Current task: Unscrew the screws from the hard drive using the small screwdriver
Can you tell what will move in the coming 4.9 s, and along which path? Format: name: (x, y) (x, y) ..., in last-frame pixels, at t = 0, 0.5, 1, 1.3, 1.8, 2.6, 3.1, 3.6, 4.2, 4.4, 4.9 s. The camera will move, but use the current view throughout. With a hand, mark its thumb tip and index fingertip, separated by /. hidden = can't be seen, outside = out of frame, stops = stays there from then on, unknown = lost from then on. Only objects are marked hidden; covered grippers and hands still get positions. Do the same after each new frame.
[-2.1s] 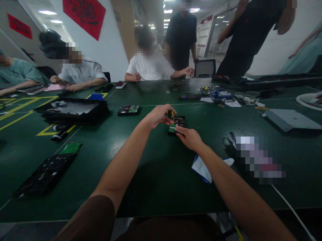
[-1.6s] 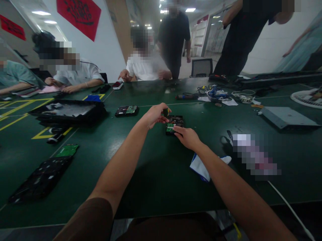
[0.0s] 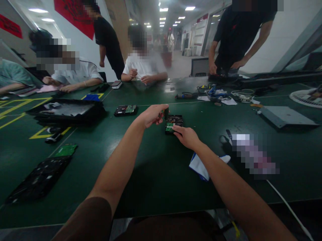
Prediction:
small black and yellow screwdriver: (166, 114) (163, 114) (166, 116) (168, 117) (169, 123) (165, 115) stops
left hand: (168, 105)/(169, 112) (167, 107)/(169, 115) (172, 109)/(170, 116) (172, 110)/(171, 118) (176, 117)/(173, 124) (169, 108)/(169, 117) (168, 105)/(170, 115) (169, 107)/(171, 112) (167, 103)/(171, 112) stops

